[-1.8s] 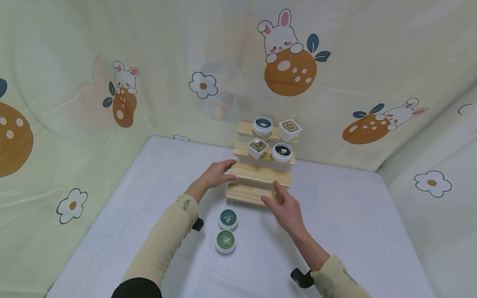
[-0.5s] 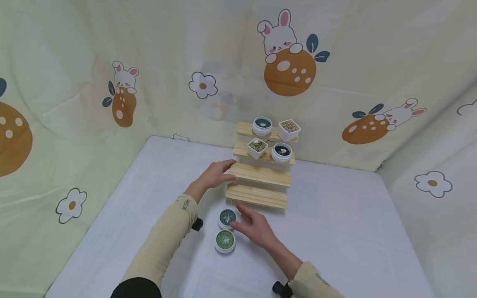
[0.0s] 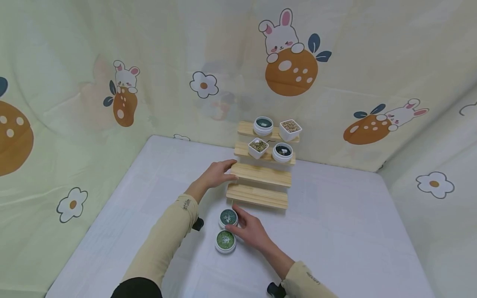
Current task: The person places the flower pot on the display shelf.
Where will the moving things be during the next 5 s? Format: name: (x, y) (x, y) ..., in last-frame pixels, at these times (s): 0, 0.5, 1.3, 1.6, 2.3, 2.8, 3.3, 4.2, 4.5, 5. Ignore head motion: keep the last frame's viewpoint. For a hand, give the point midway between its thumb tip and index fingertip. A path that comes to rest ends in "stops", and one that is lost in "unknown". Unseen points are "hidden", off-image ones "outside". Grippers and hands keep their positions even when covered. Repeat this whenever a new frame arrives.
round white pot with teal top: (229, 219) (229, 218) (229, 218) (229, 218) (232, 211) (239, 198) (248, 185) (254, 173) (254, 172) (255, 170)
right hand: (237, 213) (237, 213) (236, 213) (237, 213) (240, 207) (248, 195) (257, 181) (260, 170) stops

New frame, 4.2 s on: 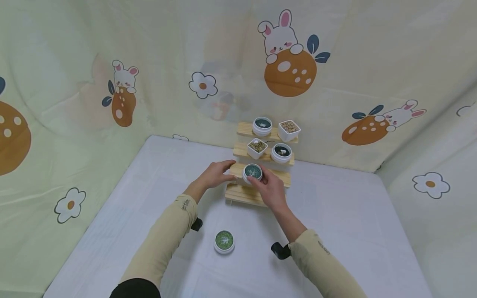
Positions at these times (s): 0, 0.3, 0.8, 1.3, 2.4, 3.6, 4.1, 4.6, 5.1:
right hand: (259, 170) (260, 169) (260, 169) (260, 167) (266, 178) (248, 210) (241, 223) (235, 233) (232, 235)

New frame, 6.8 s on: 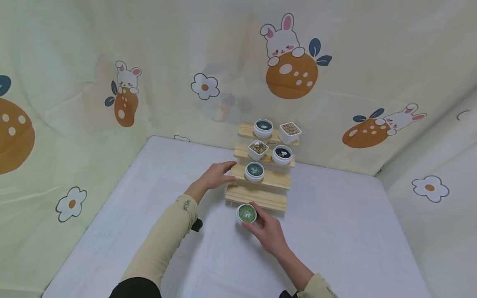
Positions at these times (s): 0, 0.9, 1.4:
round white pot with green top: (247, 214) (278, 181) hidden
right hand: (254, 210) (285, 179) unknown

